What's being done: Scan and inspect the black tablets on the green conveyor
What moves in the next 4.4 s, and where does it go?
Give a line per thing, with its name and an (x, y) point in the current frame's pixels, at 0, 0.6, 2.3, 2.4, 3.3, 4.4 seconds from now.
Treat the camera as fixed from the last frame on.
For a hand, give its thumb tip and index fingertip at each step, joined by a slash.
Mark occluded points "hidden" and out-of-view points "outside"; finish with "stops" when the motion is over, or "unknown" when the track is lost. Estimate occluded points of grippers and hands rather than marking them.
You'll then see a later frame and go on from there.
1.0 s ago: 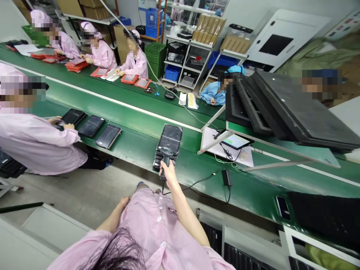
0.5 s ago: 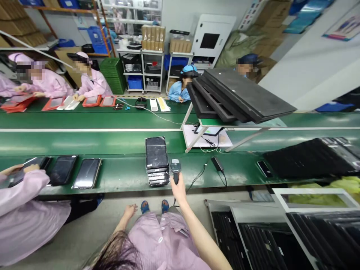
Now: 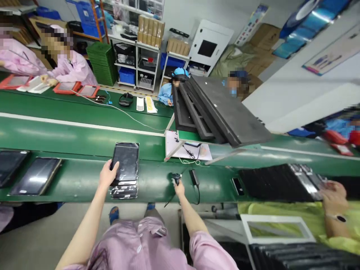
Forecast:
black handheld barcode scanner: (176, 178) (178, 177) (170, 184) stops
black tablet in plastic wrap: (125, 161) (127, 164) (128, 158) (127, 161) (128, 163) (129, 169)
right hand: (176, 184)/(176, 180) (179, 177)/(182, 173) (130, 179)/(140, 164) (129, 181)/(139, 166) (128, 185)/(138, 166) (129, 191)/(139, 173)

